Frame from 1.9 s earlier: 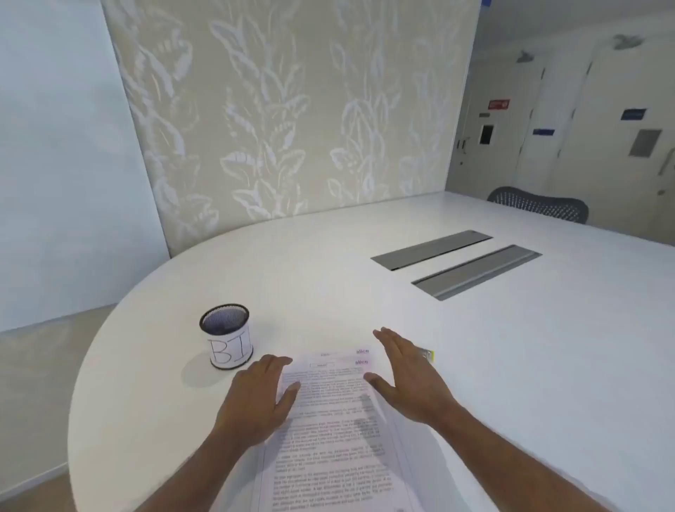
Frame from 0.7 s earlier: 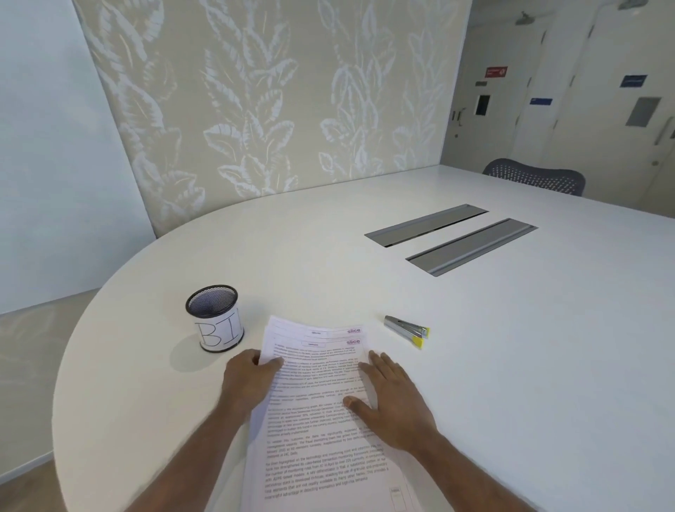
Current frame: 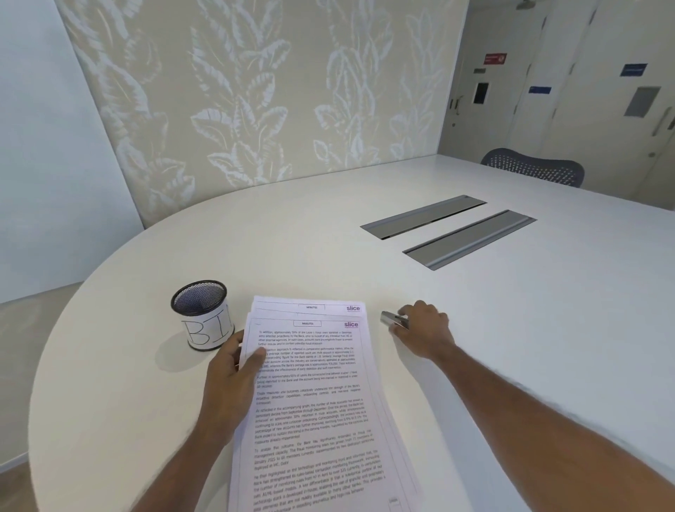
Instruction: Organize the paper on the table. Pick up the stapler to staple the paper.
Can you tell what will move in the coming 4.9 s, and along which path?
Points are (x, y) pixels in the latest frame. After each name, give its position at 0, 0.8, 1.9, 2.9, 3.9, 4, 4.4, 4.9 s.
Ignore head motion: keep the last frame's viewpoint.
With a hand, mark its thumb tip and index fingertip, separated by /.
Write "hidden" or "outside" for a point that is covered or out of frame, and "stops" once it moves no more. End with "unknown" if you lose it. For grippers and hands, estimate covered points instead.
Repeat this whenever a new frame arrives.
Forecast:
stack of printed paper sheets: (314, 406) (321, 393) (335, 311) (320, 346) (304, 349) (310, 345) (309, 368) (310, 383)
small silver and yellow stapler: (395, 320) (407, 325) (407, 325) (407, 325) (400, 308) (398, 312) (358, 318) (349, 321)
left hand: (261, 352)/(266, 336) (289, 321)/(289, 300) (347, 214)/(330, 236) (311, 264)/(314, 265) (318, 299)/(313, 304) (318, 296)/(315, 301) (321, 307)/(314, 309) (314, 314)/(328, 311)
right hand: (394, 323)/(401, 314) (298, 321)/(301, 308) (397, 269)/(372, 276) (432, 308)/(425, 318) (403, 305)/(386, 308) (402, 309)/(381, 311) (365, 324)/(353, 321) (358, 325)/(347, 326)

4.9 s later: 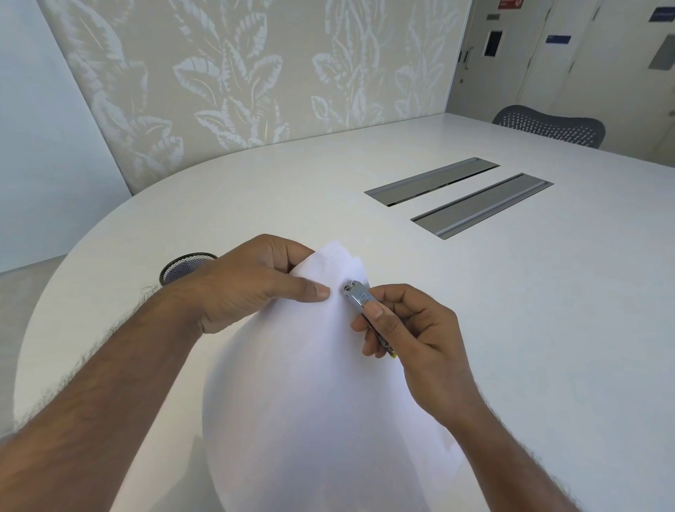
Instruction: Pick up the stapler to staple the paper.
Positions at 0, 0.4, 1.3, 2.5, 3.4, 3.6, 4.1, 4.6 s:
stack of printed paper sheets: (322, 391) (325, 394) (306, 408) (314, 397) (316, 407) (316, 402) (315, 400) (309, 409)
small silver and yellow stapler: (366, 306) (365, 307) (381, 315) (374, 305) (368, 297) (371, 302) (380, 312) (396, 319)
left hand: (321, 295)/(336, 290) (332, 306)/(331, 297) (346, 280)/(331, 307) (329, 287)/(343, 292) (347, 308)/(355, 293) (345, 304)/(349, 293) (339, 306)/(338, 299) (341, 313)/(329, 306)
right hand: (373, 307)/(360, 307) (370, 306)/(359, 307) (364, 313)/(360, 304) (369, 309)/(363, 300) (373, 304)/(366, 298) (375, 307)/(368, 301) (378, 295)/(366, 300) (391, 283)/(371, 295)

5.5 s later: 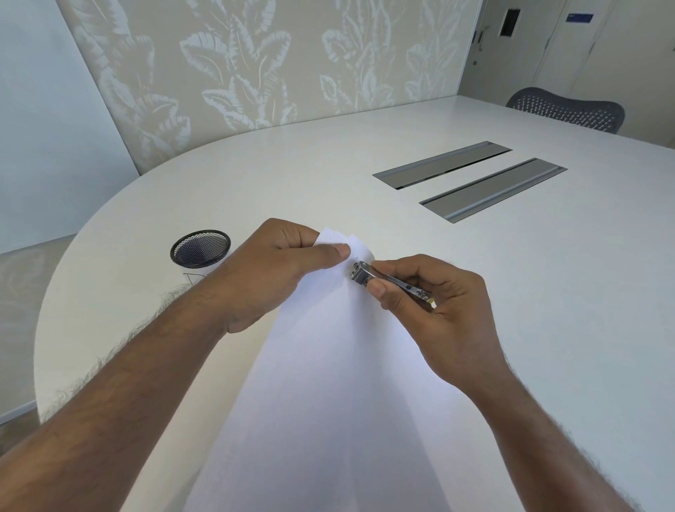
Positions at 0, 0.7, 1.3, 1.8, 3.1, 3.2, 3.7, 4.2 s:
stack of printed paper sheets: (337, 385) (336, 381) (336, 382) (328, 382) (338, 376) (336, 376) (338, 383) (343, 369)
small silver and yellow stapler: (394, 285) (391, 282) (396, 281) (396, 289) (388, 283) (388, 284) (407, 293) (438, 276)
left hand: (345, 249)/(342, 273) (348, 247)/(335, 272) (356, 244)/(334, 273) (352, 244)/(323, 275) (350, 255)/(347, 267) (350, 270)/(340, 273) (352, 278)/(351, 279) (359, 282)/(347, 283)
right hand: (374, 285)/(371, 274) (376, 277)/(371, 268) (380, 273)/(373, 266) (376, 281)/(375, 267) (387, 263)/(374, 268) (388, 263)/(375, 271) (400, 261)/(386, 280) (432, 235)/(404, 262)

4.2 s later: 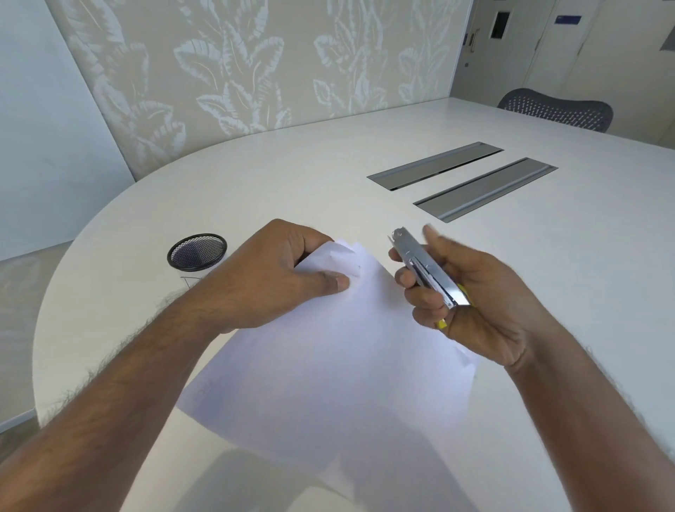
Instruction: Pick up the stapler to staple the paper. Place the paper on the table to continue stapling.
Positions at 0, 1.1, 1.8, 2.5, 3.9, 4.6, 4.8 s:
stack of printed paper sheets: (337, 364) (372, 285) (378, 339) (378, 350) (366, 358) (370, 357) (372, 357)
small silver and yellow stapler: (428, 272) (421, 305) (361, 357) (331, 361) (296, 364) (296, 369) (293, 371)
left hand: (352, 279)/(341, 282) (304, 282)/(323, 264) (277, 354)/(286, 334) (267, 365)/(265, 385) (261, 358)/(267, 375) (264, 361)/(267, 379) (264, 364)/(262, 384)
right hand: (422, 233)/(395, 259) (445, 300)/(424, 278) (346, 359)/(347, 360) (316, 368)/(313, 360) (283, 365)/(281, 357) (285, 370)/(283, 366) (282, 368)/(290, 374)

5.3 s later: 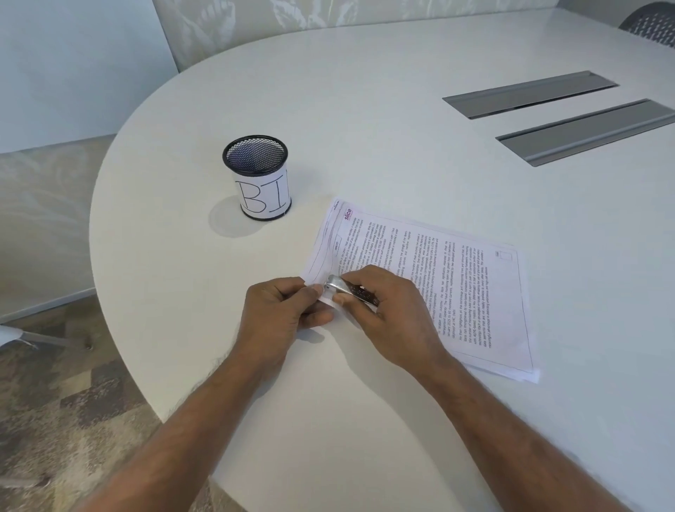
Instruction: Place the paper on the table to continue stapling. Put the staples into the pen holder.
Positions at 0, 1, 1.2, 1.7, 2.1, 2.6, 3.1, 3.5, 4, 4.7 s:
stack of printed paper sheets: (424, 283) (429, 285) (428, 287) (431, 288) (430, 290) (438, 298) (439, 314) stops
small silver and yellow stapler: (353, 292) (356, 292) (355, 292) (354, 291) (351, 289) (366, 299) (384, 290) (415, 266) (435, 282) (435, 282)
left hand: (320, 288)/(323, 304) (320, 284)/(328, 295) (320, 281)/(326, 293) (320, 284)/(322, 301) (319, 285)/(324, 299) (315, 295)/(329, 273) (314, 286)/(296, 260) (316, 288)/(313, 267) (311, 293)/(318, 280) (292, 298)/(307, 287)
right hand: (337, 290)/(334, 283) (338, 291)/(336, 284) (338, 289)/(337, 281) (336, 290)/(335, 283) (334, 288)/(333, 286) (344, 279)/(347, 281) (365, 266)/(360, 273) (401, 269)/(401, 253) (360, 278)/(362, 271) (333, 282)/(339, 292)

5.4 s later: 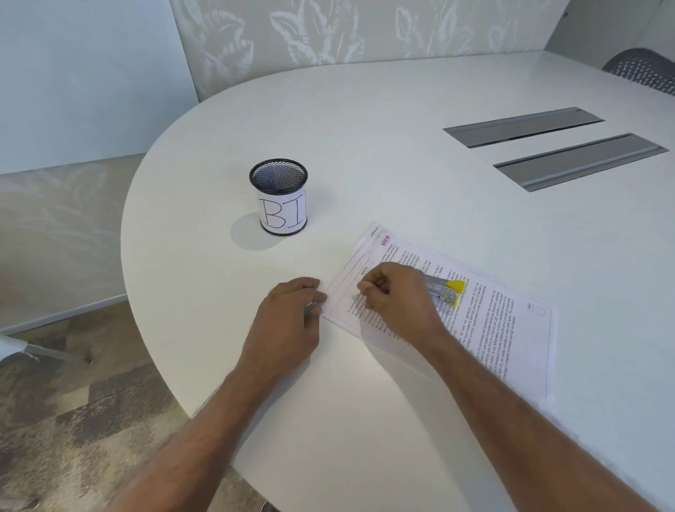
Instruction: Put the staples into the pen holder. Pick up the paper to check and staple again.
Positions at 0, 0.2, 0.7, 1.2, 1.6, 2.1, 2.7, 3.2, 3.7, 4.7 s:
stack of printed paper sheets: (445, 319) (445, 319) (445, 319) (445, 319) (445, 319) (445, 319) (445, 319) (445, 319) (440, 315) (488, 245)
small silver and yellow stapler: (443, 290) (443, 290) (443, 290) (443, 290) (443, 290) (430, 253) (447, 239) (447, 239) (447, 239) hidden
left hand: (308, 309)/(322, 297) (312, 308)/(322, 296) (324, 290)/(325, 279) (326, 280)/(328, 269) (333, 282)/(332, 274) (343, 280)/(337, 268) (345, 276)/(334, 265) (375, 263)/(346, 240) (370, 265)/(362, 245) (358, 224)/(364, 200)
right hand: (364, 282)/(366, 289) (362, 283)/(361, 277) (313, 151)/(299, 151) (293, 156)/(277, 160) (382, 235)/(387, 234) (422, 263)/(419, 251) (460, 225)/(469, 210) (471, 313)/(492, 290) (512, 293)/(528, 279) (587, 268)/(614, 244)

